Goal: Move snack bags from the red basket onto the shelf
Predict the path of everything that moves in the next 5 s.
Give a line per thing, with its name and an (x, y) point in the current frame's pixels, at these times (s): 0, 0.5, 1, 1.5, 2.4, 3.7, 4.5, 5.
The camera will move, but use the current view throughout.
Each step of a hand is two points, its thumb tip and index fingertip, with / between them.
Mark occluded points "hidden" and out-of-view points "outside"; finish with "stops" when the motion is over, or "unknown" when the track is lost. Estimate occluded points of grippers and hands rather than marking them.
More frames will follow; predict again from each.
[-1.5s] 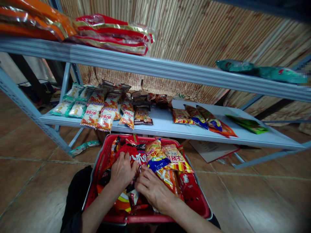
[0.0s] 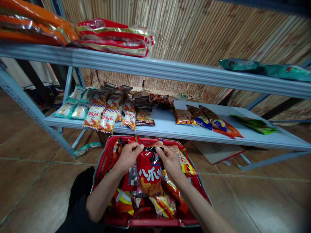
red snack bag with black top and white characters: (149, 172) (146, 170) (149, 181) (152, 187) (153, 183) (168, 195) stops
yellow snack bag with red stripes: (184, 161) (184, 161) (184, 161) (184, 161) (184, 161) (185, 171) (192, 169) (188, 173)
right hand: (155, 148)/(153, 150) (152, 148)/(151, 151) (152, 156)/(151, 159) (153, 161)/(152, 163) (158, 154)/(157, 151) (176, 159)/(172, 154) (188, 163)/(186, 154) (185, 170)/(181, 161)

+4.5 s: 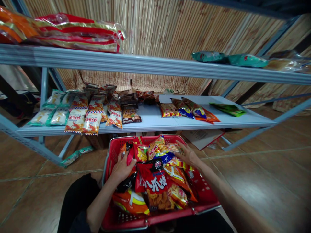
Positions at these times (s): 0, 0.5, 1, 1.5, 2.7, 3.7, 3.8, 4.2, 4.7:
yellow snack bag with red stripes: (178, 157) (173, 161) (176, 155) (177, 161) (184, 159) (188, 165) (187, 163) (188, 162) (189, 160)
left hand: (133, 159)/(129, 151) (139, 163)/(133, 154) (138, 164)/(131, 157) (139, 167)/(134, 160) (142, 167)/(140, 164) (143, 168)/(139, 169) (143, 167)/(140, 169) (144, 167)/(142, 169) (146, 166)/(143, 166)
right hand: (175, 152)/(173, 144) (172, 159)/(168, 152) (172, 157)/(169, 150) (173, 160)/(168, 152) (176, 160)/(170, 153) (176, 162)/(172, 154) (176, 162)/(172, 154) (178, 162)/(173, 154) (179, 161)/(174, 153)

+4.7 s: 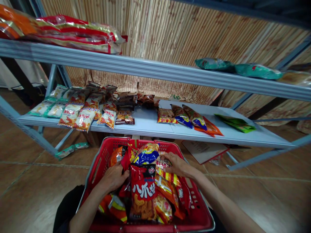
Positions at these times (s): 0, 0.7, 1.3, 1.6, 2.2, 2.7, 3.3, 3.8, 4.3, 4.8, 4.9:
red snack bag with black top and white characters: (143, 191) (144, 191) (154, 190) (150, 179) (144, 163) (151, 149) (136, 154) (138, 152) (149, 151) (146, 157) (145, 156)
yellow snack bag with red stripes: (166, 169) (174, 166) stops
left hand: (128, 168)/(126, 168) (136, 170)/(136, 166) (143, 159)/(144, 164) (138, 150)/(138, 156) (137, 143)/(136, 147) (139, 160)/(135, 149) (134, 155)/(136, 152) unknown
right hand: (165, 169)/(162, 160) (156, 170)/(158, 172) (163, 161)/(161, 166) (158, 167)/(151, 159) (151, 171)/(147, 154) (153, 162)/(155, 147) (152, 164)/(152, 151) (136, 188)/(143, 154) (167, 161)/(159, 148) (167, 160)/(154, 153) (166, 160)/(156, 153)

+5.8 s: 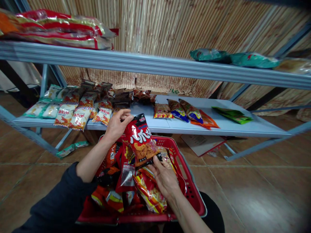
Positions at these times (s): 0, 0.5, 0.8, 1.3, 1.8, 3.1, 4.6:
red snack bag with black top and white characters: (141, 139) (151, 135) (152, 131) (149, 104) (143, 105) (139, 109) (139, 109)
left hand: (131, 116)/(130, 114) (147, 149)/(144, 145) (146, 142)/(143, 138) (142, 114)/(140, 110) (139, 114)/(141, 111) unknown
right hand: (154, 157)/(153, 156) (158, 155)/(159, 152) (158, 149)/(155, 145) (151, 114)/(152, 114) (146, 112)/(147, 111) unknown

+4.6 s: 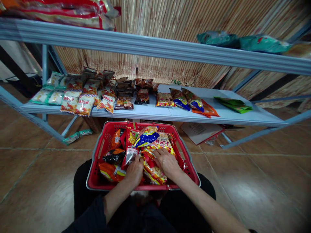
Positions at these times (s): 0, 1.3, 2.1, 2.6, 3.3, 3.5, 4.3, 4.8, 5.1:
flat orange snack packet: hidden (144, 143) (121, 143) (112, 140) (102, 156) stops
blue and yellow snack bag: (147, 137) (147, 137) (147, 137) (147, 137) (147, 137) (147, 137) (147, 137) (140, 127) (167, 125)
yellow snack bag with red stripes: (164, 144) (164, 144) (164, 144) (164, 144) (164, 144) (164, 144) (164, 144) (143, 139) (144, 140)
small black snack packet: (114, 157) (114, 157) (114, 157) (114, 157) (122, 147) (126, 143) (119, 154) (117, 155) (116, 154)
flat red packet with clear window: (130, 155) (130, 155) (130, 155) (130, 155) (130, 155) (130, 155) (130, 155) (166, 165) (155, 171)
left hand: (139, 165)/(143, 162) (147, 159)/(154, 152) (118, 153)/(120, 149) (107, 145)/(106, 145) (117, 151)/(118, 141) (114, 144)/(112, 136) (114, 146)/(117, 142) (119, 152)/(116, 147) (135, 149)/(136, 139)
right hand: (156, 158)/(153, 155) (159, 140)/(146, 147) (140, 141)/(133, 139) (139, 163)/(135, 161) (127, 149)/(127, 149) (134, 146)/(132, 147) (171, 139)/(171, 139) (139, 151)/(145, 140) (129, 172)/(127, 157)

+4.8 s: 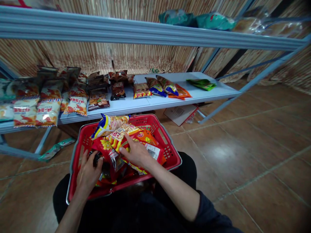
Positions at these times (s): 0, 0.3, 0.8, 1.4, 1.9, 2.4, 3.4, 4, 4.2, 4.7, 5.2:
orange snack bag with black top and white characters: hidden hidden hidden hidden (160, 153) (160, 153) (157, 146) (157, 115) (153, 114) (126, 134) (88, 117)
flat orange packet with snack sticks picture: (146, 138) (146, 138) (145, 139) (141, 134) (152, 140) (135, 126) (136, 129) (150, 144) stops
blue and yellow snack bag: (109, 125) (135, 117) (135, 117) (135, 117) (135, 117) (135, 117) (135, 117) (135, 117) (135, 117) (135, 117) (140, 129)
yellow snack bag with red stripes: (121, 136) (119, 137) (111, 129) stops
flat red packet with clear window: (152, 153) (143, 161) (145, 168) (137, 156) (137, 139) (145, 144) (145, 144) (136, 144) (137, 143) (139, 147) (141, 150)
left hand: (100, 156)/(97, 150) (113, 148)/(113, 138) (134, 167)/(134, 154) (132, 162)/(136, 150) (144, 162)/(150, 147) (127, 131)/(125, 133) (131, 134)/(129, 135) (149, 163)/(152, 150) (146, 162)/(149, 144) (134, 148)/(133, 144) (96, 135)/(96, 132)
right hand: (120, 149)/(126, 135) (114, 172)/(109, 158) (150, 139)/(152, 131) (144, 137)/(147, 130) (143, 131)/(141, 131) (149, 131)/(147, 133) (154, 132)/(155, 132) (170, 112)/(171, 115) (172, 107)/(173, 112) (141, 118)/(140, 119) (145, 131)/(141, 130)

